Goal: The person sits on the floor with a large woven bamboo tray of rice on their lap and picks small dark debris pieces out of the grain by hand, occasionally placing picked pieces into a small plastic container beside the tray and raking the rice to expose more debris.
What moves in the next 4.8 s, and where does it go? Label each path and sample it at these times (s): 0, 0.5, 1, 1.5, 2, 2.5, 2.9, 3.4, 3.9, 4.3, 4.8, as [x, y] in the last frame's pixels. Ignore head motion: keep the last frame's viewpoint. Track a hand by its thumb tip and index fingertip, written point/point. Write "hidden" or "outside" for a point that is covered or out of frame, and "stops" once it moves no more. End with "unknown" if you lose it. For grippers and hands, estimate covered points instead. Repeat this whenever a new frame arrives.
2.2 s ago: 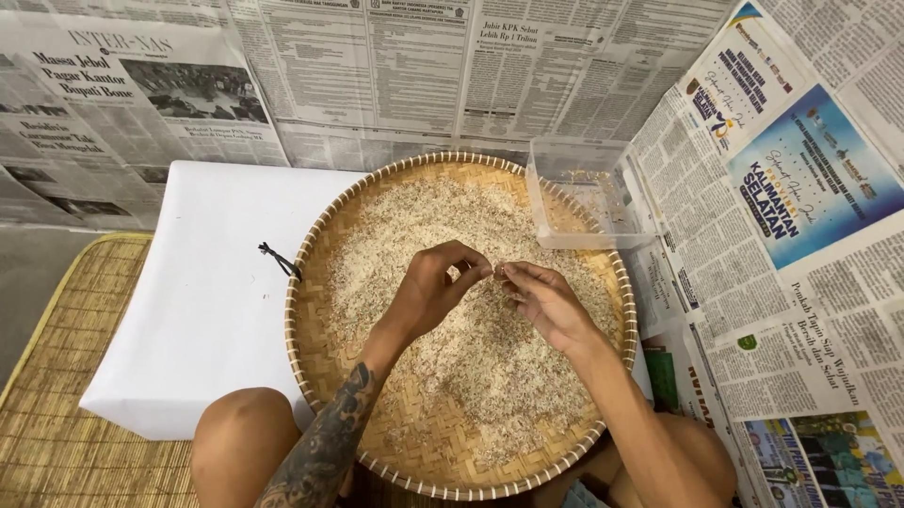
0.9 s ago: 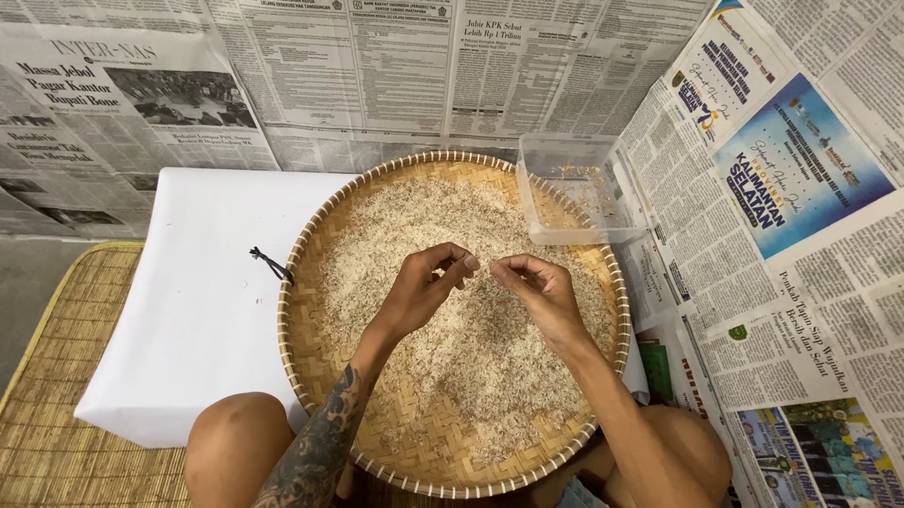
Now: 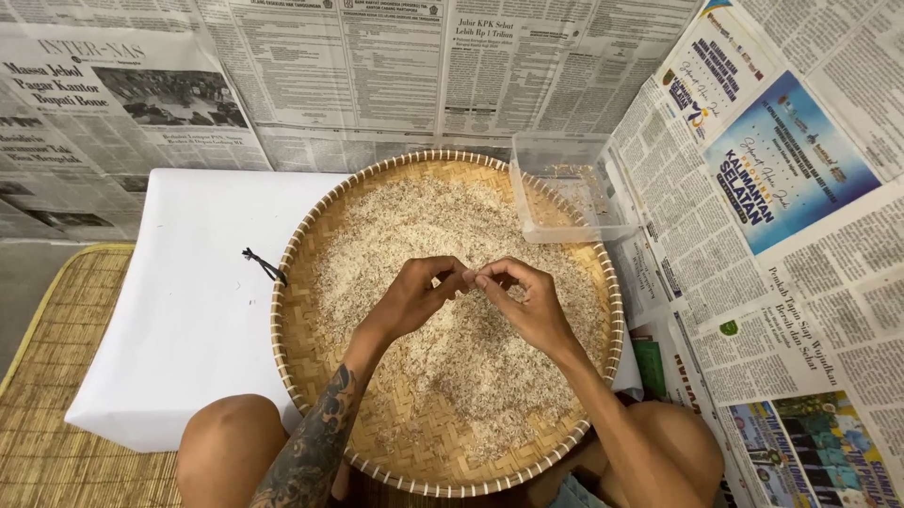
small debris piece: [473, 278] [580, 157] hidden hidden hidden hidden hidden hidden hidden hidden hidden
left hand: [465, 275]/[467, 287] [466, 284]/[469, 282] [530, 353]/[538, 313] [426, 288]/[429, 256] [403, 304]/[387, 292] [411, 310]/[395, 300] [410, 313]/[393, 304] [429, 314]/[430, 305] [411, 297]/[413, 290] [424, 323]/[434, 327] [424, 311]/[428, 316]
right hand: [480, 281]/[476, 279] [588, 151]/[583, 152] [595, 186]/[589, 184] [500, 301]/[493, 284] [426, 370]/[414, 326] [428, 370]/[421, 289] [458, 330]/[457, 284] [512, 278]/[508, 260] [477, 348]/[481, 338] [500, 306]/[503, 306] [503, 312]/[501, 309]

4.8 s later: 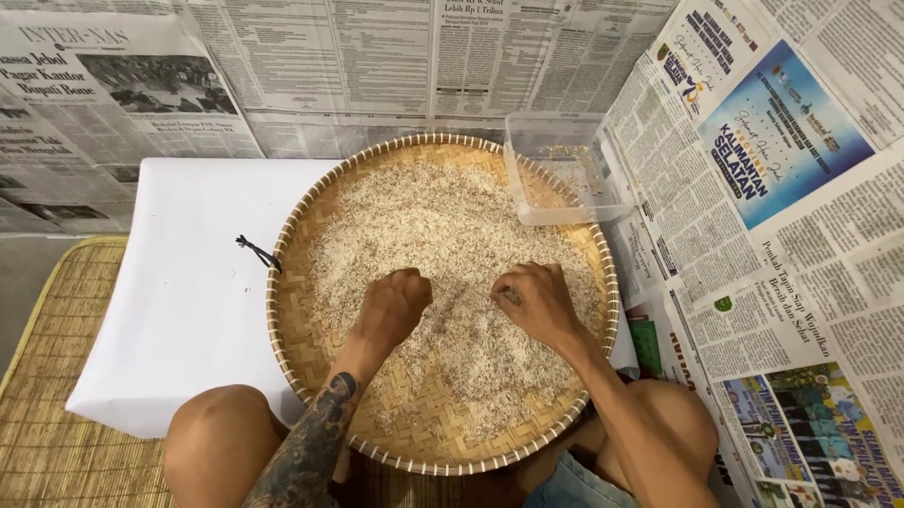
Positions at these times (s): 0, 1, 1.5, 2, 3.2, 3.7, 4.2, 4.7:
left hand: [420, 298]/[424, 303] [467, 292]/[472, 289] [470, 282]/[476, 283] [459, 309]/[461, 286] [406, 292]/[394, 277] [412, 300]/[404, 282] [413, 303]/[406, 286] [411, 308]/[401, 296]
right hand: [498, 298]/[497, 296] [480, 293]/[478, 286] [481, 279]/[485, 283] [570, 169]/[585, 168] [521, 289]/[531, 277] [508, 275]/[512, 261] [483, 287]/[481, 278] [464, 310]/[466, 262]

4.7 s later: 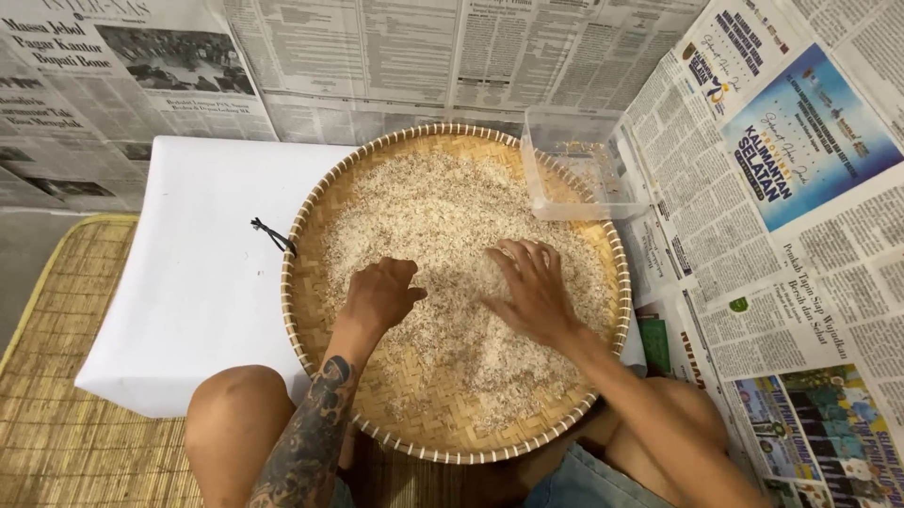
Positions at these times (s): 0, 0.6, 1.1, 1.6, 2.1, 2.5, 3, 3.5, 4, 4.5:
left hand: [420, 297]/[410, 285] [424, 296]/[409, 280] [424, 301]/[407, 290] [421, 302]/[405, 292] [502, 335]/[504, 323] [447, 274]/[448, 264] [487, 311]/[490, 273] [441, 276]/[439, 263] [465, 283]/[468, 277] [477, 248]/[478, 243]
right hand: [475, 301]/[479, 253] [476, 345]/[460, 279] [491, 329]/[488, 264] [472, 302]/[480, 248] [532, 315]/[532, 300] [491, 357]/[491, 284] [538, 396]/[526, 270] [546, 281]/[543, 262] [488, 281]/[488, 276] [516, 247]/[513, 248]

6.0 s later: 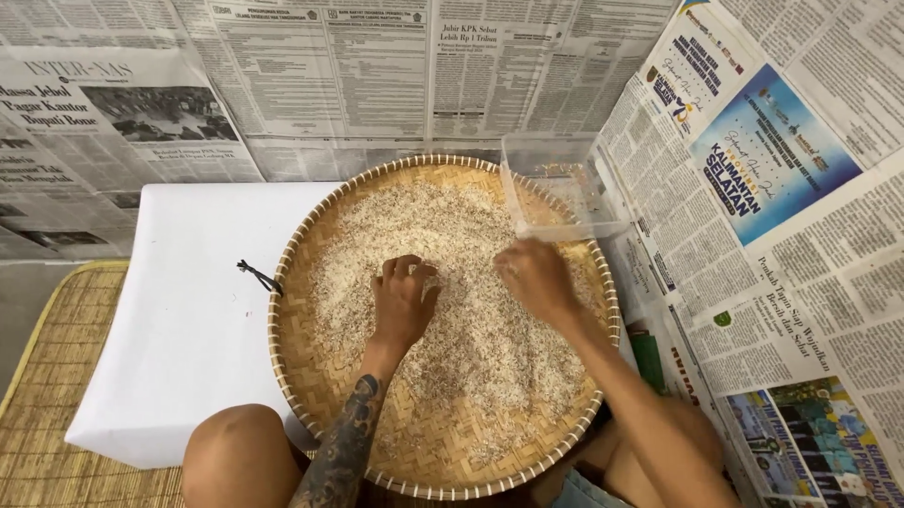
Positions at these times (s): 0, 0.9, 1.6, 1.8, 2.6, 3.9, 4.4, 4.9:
pinch of small debris bits: hidden [509, 265] [494, 260] [497, 269] [502, 262] [551, 180] hidden hidden
left hand: [438, 288]/[435, 275] [476, 253]/[474, 248] [457, 261]/[457, 261] [464, 260]/[466, 264] [478, 279]/[479, 266] [471, 258]/[477, 247] [563, 436]/[571, 459] unknown
right hand: [502, 264]/[501, 257] [521, 255]/[512, 256] [508, 267]/[496, 272] [498, 280]/[494, 275] [536, 263]/[527, 258] [559, 185]/[555, 170] [547, 221]/[546, 204] [556, 226]/[554, 214]

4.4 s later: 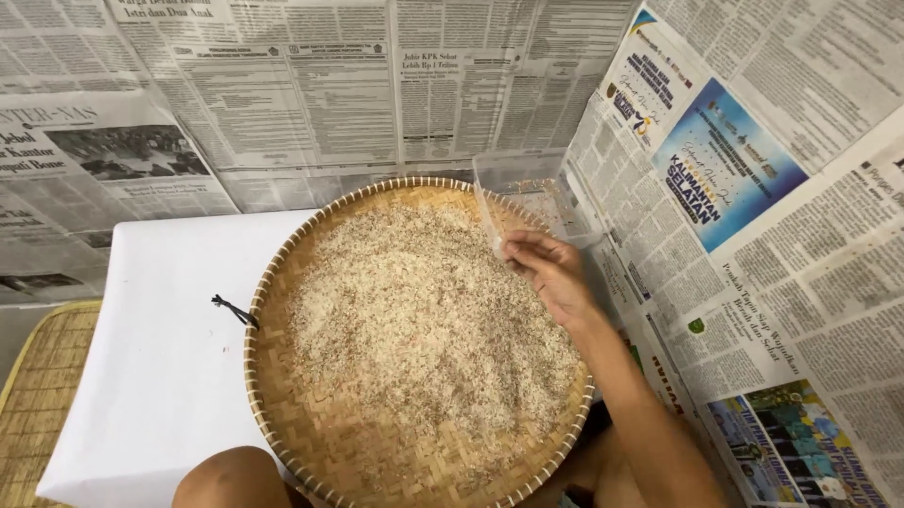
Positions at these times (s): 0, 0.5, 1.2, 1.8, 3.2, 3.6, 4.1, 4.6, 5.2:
right hand: [518, 247]/[516, 231] [527, 251]/[525, 241] [458, 300]/[458, 275] [468, 351]/[464, 316] [450, 345]/[449, 332] [441, 334]/[440, 335] [473, 318]/[468, 313] [461, 306]/[454, 304] [481, 304]/[469, 300]

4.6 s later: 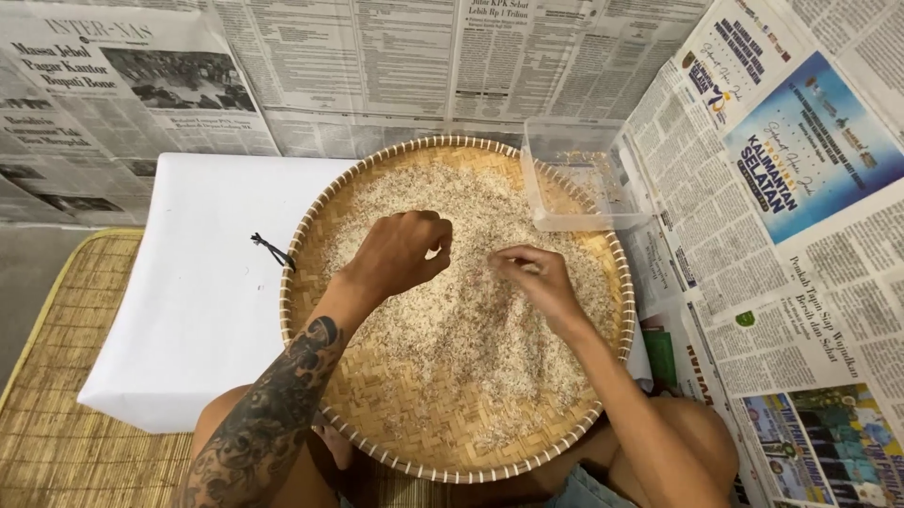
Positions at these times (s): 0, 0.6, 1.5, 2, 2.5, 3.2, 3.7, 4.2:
left hand: [445, 248]/[434, 250] [489, 257]/[489, 257] [462, 258]/[458, 244] [528, 384]/[550, 351] [445, 271]/[451, 241] [412, 272]/[409, 255] [423, 280]/[426, 267] [427, 276]/[438, 257]
right hand: [495, 263]/[488, 260] [517, 263]/[504, 257] [586, 191]/[579, 185] [589, 209]/[596, 215] [514, 287]/[508, 261] [489, 273]/[481, 242] [489, 273]/[488, 246] [465, 319]/[473, 265]

